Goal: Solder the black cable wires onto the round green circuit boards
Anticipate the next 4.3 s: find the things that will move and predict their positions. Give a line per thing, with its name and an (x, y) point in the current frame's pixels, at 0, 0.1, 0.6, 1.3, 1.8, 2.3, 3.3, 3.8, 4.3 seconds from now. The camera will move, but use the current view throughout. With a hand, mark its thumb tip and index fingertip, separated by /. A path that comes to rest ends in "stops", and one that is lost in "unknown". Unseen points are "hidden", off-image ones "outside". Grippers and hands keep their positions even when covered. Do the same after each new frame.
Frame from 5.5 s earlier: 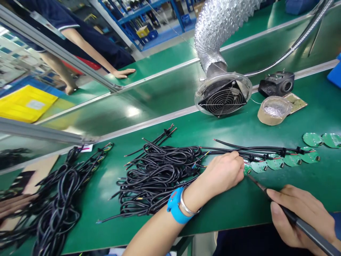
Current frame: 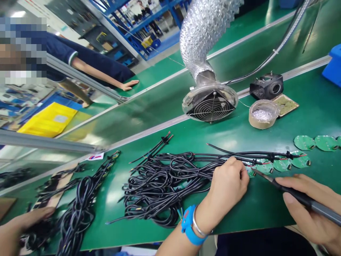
soldering iron: (298, 196) (298, 195) (275, 193) (300, 200) (297, 195) (297, 195) (290, 205) (291, 208) (297, 212)
right hand: (290, 191)/(281, 184) (289, 189)/(281, 183) (258, 180)/(255, 174) (278, 186)/(273, 170) (278, 185)/(269, 178) (283, 186)/(274, 180) (278, 190)/(266, 186) (276, 194)/(267, 189) (282, 201)/(274, 195)

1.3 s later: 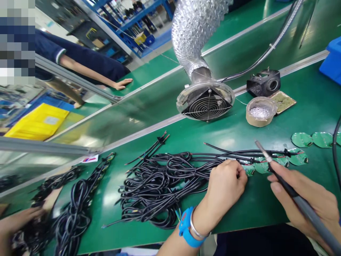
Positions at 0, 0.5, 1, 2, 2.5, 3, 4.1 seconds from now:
soldering iron: (297, 199) (294, 193) (294, 194) (287, 205) (288, 207) (294, 211) (299, 207)
right hand: (276, 185)/(270, 169) (275, 184)/(266, 178) (281, 185)/(271, 180) (275, 190)/(263, 185) (273, 193)/(265, 188) (280, 200)/(271, 194) (281, 193)/(275, 190)

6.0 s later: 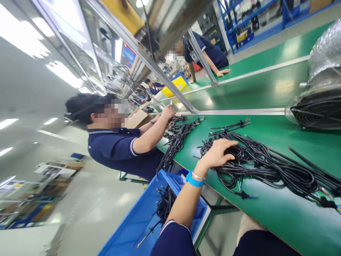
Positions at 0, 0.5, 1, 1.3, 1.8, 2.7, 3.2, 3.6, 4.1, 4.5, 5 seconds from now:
coiled black cable: (234, 153) (178, 105) (290, 165) (305, 169) (331, 180) (332, 179) (327, 180) (307, 172) (304, 167) (302, 165) (301, 165)
left hand: (235, 157)/(237, 146) (178, 120)/(189, 101) outside outside outside outside outside outside outside stops

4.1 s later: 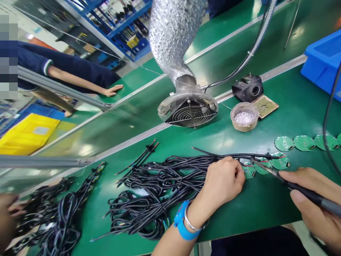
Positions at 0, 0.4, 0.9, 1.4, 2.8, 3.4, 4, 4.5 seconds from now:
soldering iron: (304, 191) (295, 189) (293, 190) (301, 191) (312, 209) (304, 215) (296, 235) (315, 222)
left hand: (238, 172)/(239, 177) (240, 172)/(240, 178) (240, 171)/(240, 177) (239, 171)/(239, 177) (242, 181)/(244, 181) (244, 179)/(246, 178) (244, 176)/(244, 176) (243, 180)/(246, 177)
right hand: (290, 186)/(281, 174) (280, 184)/(272, 178) (279, 183)/(271, 178) (290, 187)/(283, 181) (298, 201)/(290, 194) (284, 200)/(272, 193) (278, 211)/(268, 204) (299, 212)/(290, 206)

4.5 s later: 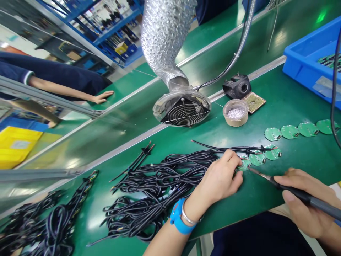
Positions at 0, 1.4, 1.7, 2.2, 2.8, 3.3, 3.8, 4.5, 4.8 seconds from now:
soldering iron: (298, 193) (293, 194) hidden hidden hidden (302, 173) (294, 168) (309, 170) (314, 172)
coiled black cable: (197, 162) (201, 162) (190, 170) (161, 196) (161, 196) hidden hidden hidden hidden
coiled black cable: hidden (144, 230) (144, 230) (144, 230) (144, 241) (191, 172) (220, 165) (219, 164) (217, 165)
right hand: (286, 188)/(278, 183) (277, 185)/(269, 179) unknown

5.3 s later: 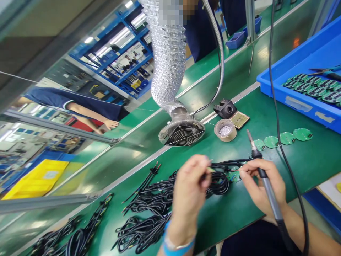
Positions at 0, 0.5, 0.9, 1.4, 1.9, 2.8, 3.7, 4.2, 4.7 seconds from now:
soldering iron: (267, 185) (292, 167) (284, 171) (282, 170) (286, 170) (283, 173) (277, 181) (290, 178) (288, 175)
coiled black cable: (215, 181) (204, 168) (202, 167) (204, 166) (203, 166) (205, 167) (205, 167) (202, 169) (200, 170)
left hand: (210, 161)/(208, 171) (241, 169)/(243, 174) (240, 170)/(242, 173) (240, 169)/(241, 173) (242, 171)/(243, 170) (244, 172)/(243, 174) (243, 169)/(243, 171) (244, 172)/(243, 174) (243, 176)/(242, 178)
right hand: (244, 172)/(250, 162) (275, 163)/(272, 145) (270, 170)/(263, 164) (269, 171)/(260, 164) (278, 169)/(270, 165) (275, 172)/(267, 165) (266, 177)/(256, 171) (282, 175)/(276, 169) (279, 173)/(273, 169)

